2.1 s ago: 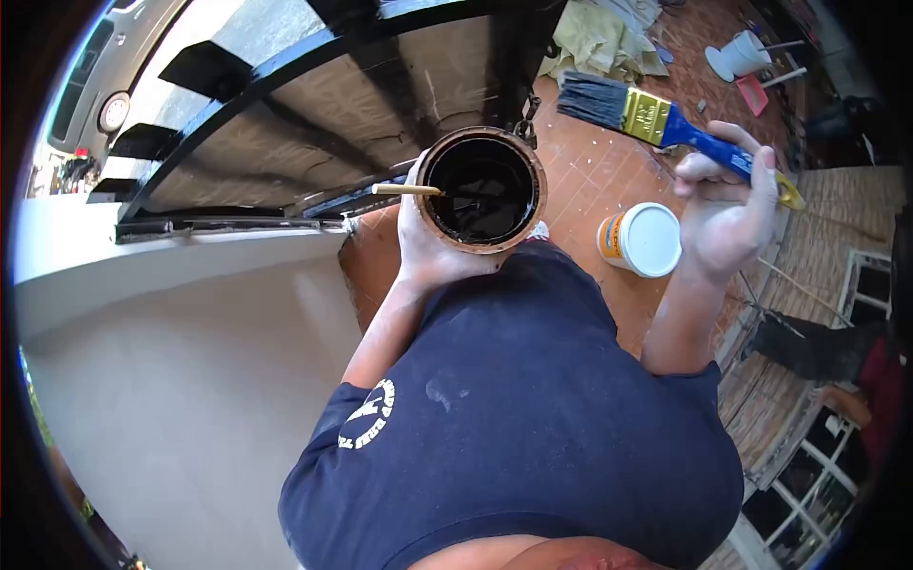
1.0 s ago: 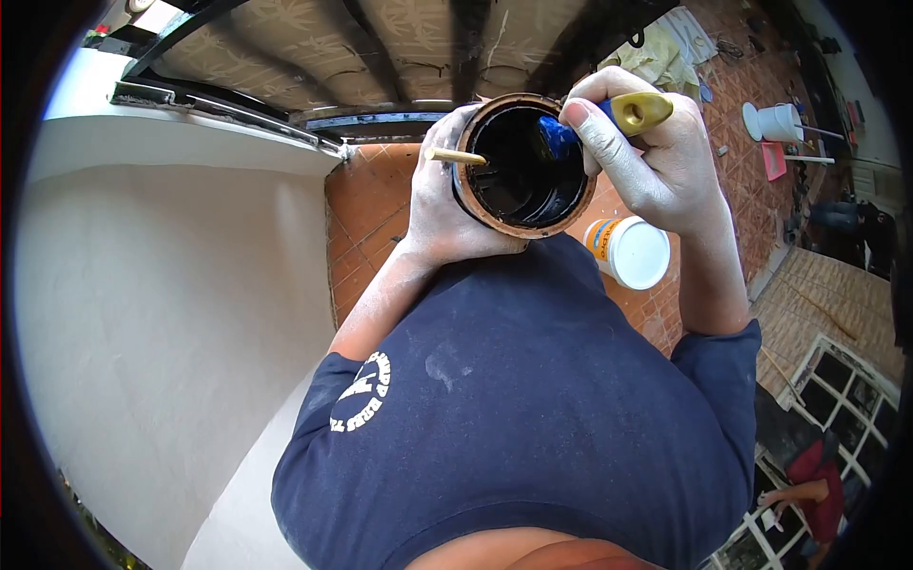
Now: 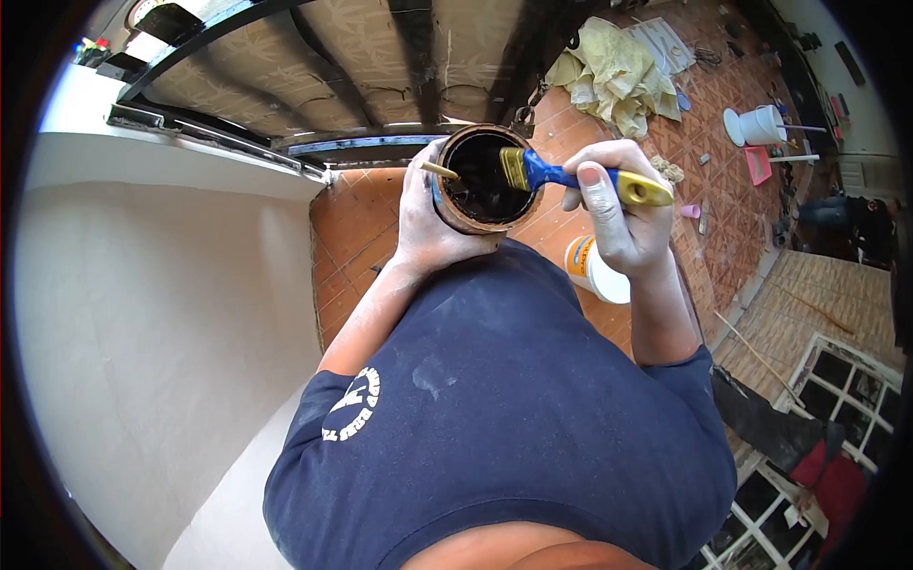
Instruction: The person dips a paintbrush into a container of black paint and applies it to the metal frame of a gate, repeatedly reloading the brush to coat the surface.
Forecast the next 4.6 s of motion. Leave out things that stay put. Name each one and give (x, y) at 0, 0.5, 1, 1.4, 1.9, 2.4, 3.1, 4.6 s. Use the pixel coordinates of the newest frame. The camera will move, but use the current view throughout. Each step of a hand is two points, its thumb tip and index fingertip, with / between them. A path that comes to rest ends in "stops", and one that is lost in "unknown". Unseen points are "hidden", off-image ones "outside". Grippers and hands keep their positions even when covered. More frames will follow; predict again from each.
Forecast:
open can of black paint with stir stick: (486, 178) (570, 225) (602, 243) (608, 240) (614, 230) (617, 230) (548, 222) (214, 191)
paintbrush with blue and yellow handle: (562, 175) (654, 231) (679, 254) (682, 254) (696, 249) (697, 248) (633, 232) (199, 150)
left hand: (500, 230)/(461, 142) (571, 271)/(539, 189) (603, 279)/(575, 214) (610, 277)/(575, 211) (616, 275)/(582, 199) (619, 271)/(591, 200) (555, 265)/(509, 191) (243, 213)/(205, 180)
right hand: (571, 171)/(564, 168) (670, 224)/(664, 225) (702, 249)/(690, 246) (707, 250)/(693, 244) (729, 242)/(712, 236) (725, 240)/(710, 237) (670, 223)/(650, 221) (202, 133)/(205, 142)

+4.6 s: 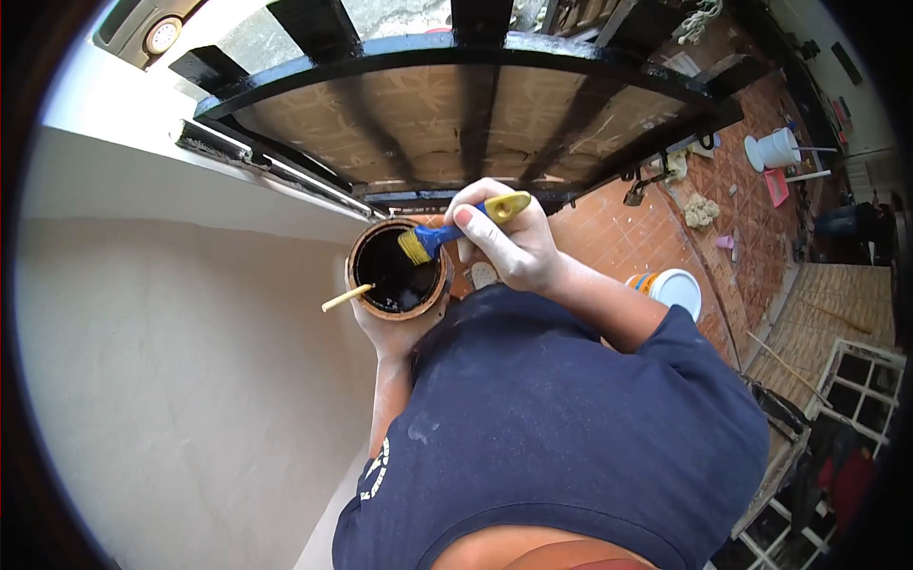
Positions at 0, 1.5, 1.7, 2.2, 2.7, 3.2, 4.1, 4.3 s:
open can of black paint with stir stick: (398, 268) (352, 207) (353, 205) (356, 208) (349, 218) (341, 232) (358, 248) (371, 243)
paintbrush with blue and yellow handle: (447, 234) (389, 171) (386, 164) (378, 172) (368, 187) (364, 202) (379, 227) (389, 231)
left hand: (447, 297)/(380, 253) (393, 244)/(363, 193) (394, 241)/(359, 192) (391, 245)/(349, 187) (385, 249)/(336, 198) (387, 263)/(325, 213) (401, 279)/(329, 231) (409, 275)/(328, 228)
right hand: (459, 214)/(451, 223) (387, 168)/(388, 166) (385, 158)/(389, 160) (381, 162)/(380, 168) (370, 171)/(368, 177) (362, 185)/(366, 192) (385, 205)/(380, 214) (406, 206)/(397, 209)

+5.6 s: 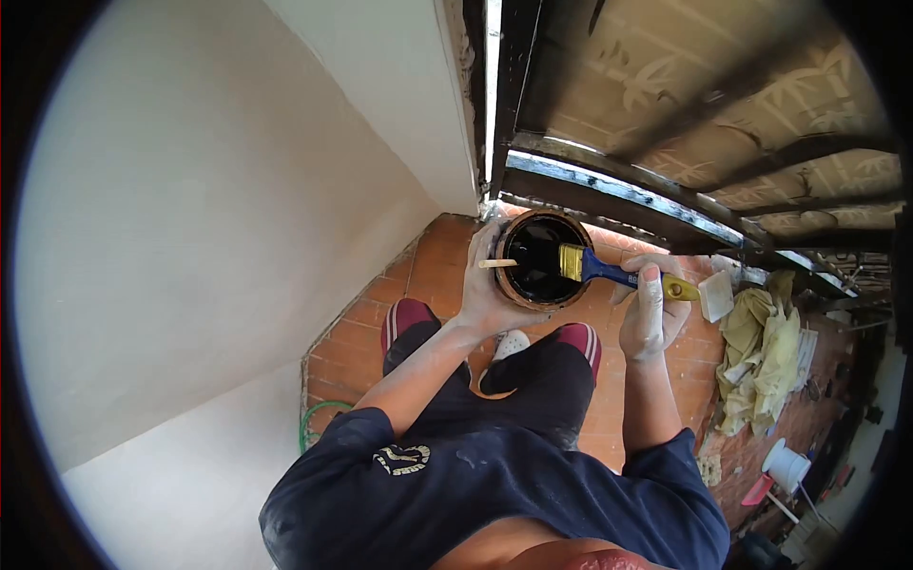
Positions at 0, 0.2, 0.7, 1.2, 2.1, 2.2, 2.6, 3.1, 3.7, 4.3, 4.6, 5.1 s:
open can of black paint with stir stick: (544, 259) (525, 256) (522, 289) (509, 292) (505, 283) (505, 283) (508, 284) (515, 272) (564, 213) outside outside outside
paintbrush with blue and yellow handle: (609, 271) (572, 274) (558, 328) (541, 322) (555, 295) (562, 298) (538, 310) (572, 289) (697, 234) hidden hidden hidden
left hand: (550, 305)/(507, 223) (534, 294)/(497, 227) (528, 324)/(495, 260) (516, 324)/(480, 268) (512, 313)/(478, 263) (513, 313)/(479, 262) (520, 314)/(490, 265) (524, 307)/(492, 250) (588, 281)/(527, 172) (699, 121)/outside (678, 98)/outside (684, 58)/outside
right hand: (648, 270)/(631, 264) (603, 270)/(589, 266) (583, 325)/(570, 320) (571, 321)/(558, 315) (600, 305)/(576, 298) (606, 309)/(582, 297) (568, 321)/(556, 310) (620, 295)/(599, 287) (784, 265)/(740, 238) unknown

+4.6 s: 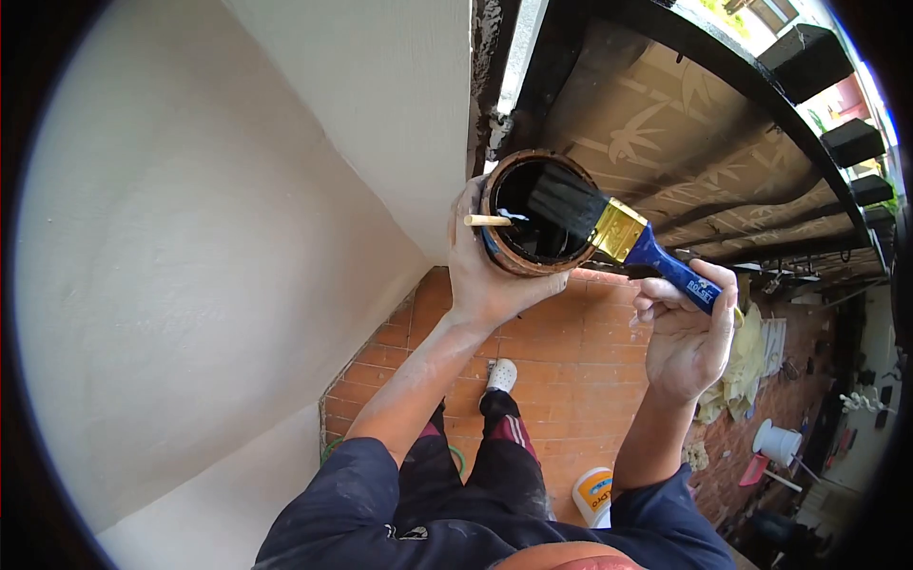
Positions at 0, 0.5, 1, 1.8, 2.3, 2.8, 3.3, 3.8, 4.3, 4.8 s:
open can of black paint with stir stick: (541, 212) (542, 200) (504, 251) (489, 294) (476, 289) (476, 294) (490, 304) (488, 304) (496, 308) (493, 312)
paintbrush with blue and yellow handle: (645, 248) (639, 178) (576, 186) (584, 169) (617, 145) (566, 206) (674, 172) (609, 187) (595, 184) (611, 173)
left hand: (565, 272)/(486, 180) (567, 259)/(491, 166) (529, 298)/(472, 221) (513, 335)/(453, 268) (504, 331)/(444, 267) (505, 334)/(457, 272) (514, 349)/(459, 282) (519, 347)/(463, 280) (527, 350)/(469, 283) (522, 349)/(465, 290)
right hand: (734, 290)/(696, 258) (673, 306)/(690, 230) (594, 257)/(607, 228) (600, 243)/(617, 214) (629, 217)/(653, 177) (584, 253)/(585, 233) (668, 278)/(694, 192) (610, 233)/(624, 214) (591, 231)/(607, 214) (611, 210)/(627, 198)

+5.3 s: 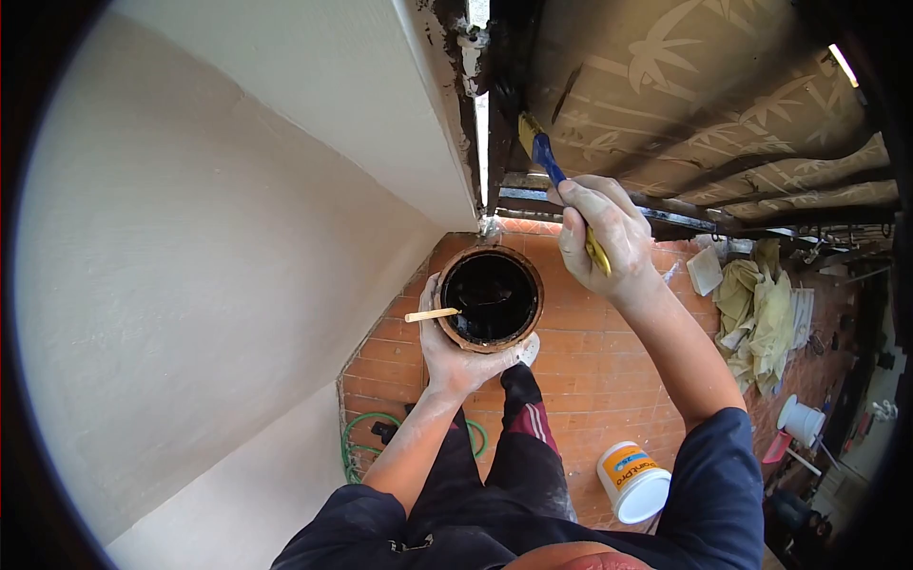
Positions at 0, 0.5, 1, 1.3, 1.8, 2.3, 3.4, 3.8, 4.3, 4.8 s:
open can of black paint with stir stick: (489, 298) (499, 302) (505, 313) (503, 314) (504, 311) (505, 312) (481, 295) (476, 300) (472, 318) (476, 335)
paintbrush with blue and yellow handle: (551, 165) (616, 94) (556, 164) (592, 115) (559, 155) (613, 111) (549, 196) (569, 167) (546, 214) (609, 247)
left hand: (524, 341)/(464, 276) (531, 345)/(469, 280) (536, 359)/(473, 285) (538, 361)/(475, 283) (538, 358)/(472, 283) (538, 360)/(471, 286) (500, 327)/(466, 280) (492, 329)/(463, 284) (491, 344)/(460, 304) (498, 358)/(467, 321)
right hand: (561, 206)/(569, 184) (629, 157)/(665, 126) (567, 205)/(575, 182) (607, 175)/(627, 149) (575, 188)/(581, 172) (617, 219)/(644, 157) (567, 209)/(568, 206) (594, 185)/(590, 154) (551, 215)/(560, 212) (580, 236)/(583, 234)

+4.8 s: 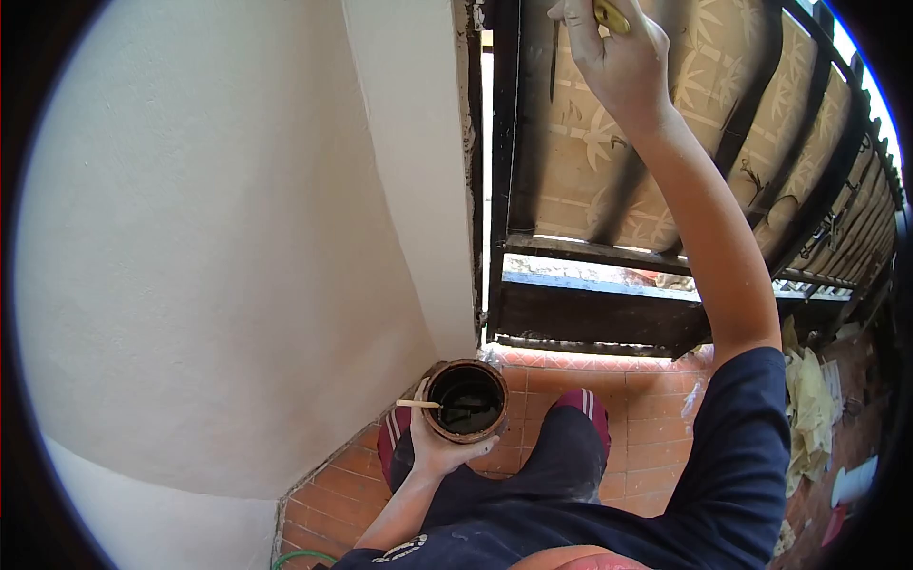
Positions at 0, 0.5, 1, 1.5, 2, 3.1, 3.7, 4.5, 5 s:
open can of black paint with stir stick: (465, 400) (460, 409) (453, 414) (455, 413) (455, 418) (467, 404) (486, 413) (492, 420) (491, 394)
paintbrush with blue and yellow handle: (603, 10) (558, 80) (558, 51) (549, 56) (535, 65) (564, 198) (492, 406) (499, 398) (517, 392)
left hand: (498, 440)/(453, 380) (491, 447)/(442, 388) (485, 452)/(438, 396) (483, 451)/(436, 396) (486, 455)/(439, 399) (494, 443)/(438, 379) (502, 454)/(445, 386) (502, 460)/(459, 387) (507, 437)/(458, 367)
right hand: outside (559, 56)/(571, 65) (562, 41)/(566, 50) (551, 28)/(554, 40) (535, 57)/(550, 65) (587, 170)/(579, 181) (486, 376)/(497, 383) (491, 380)/(504, 379) (527, 375)/(530, 378)

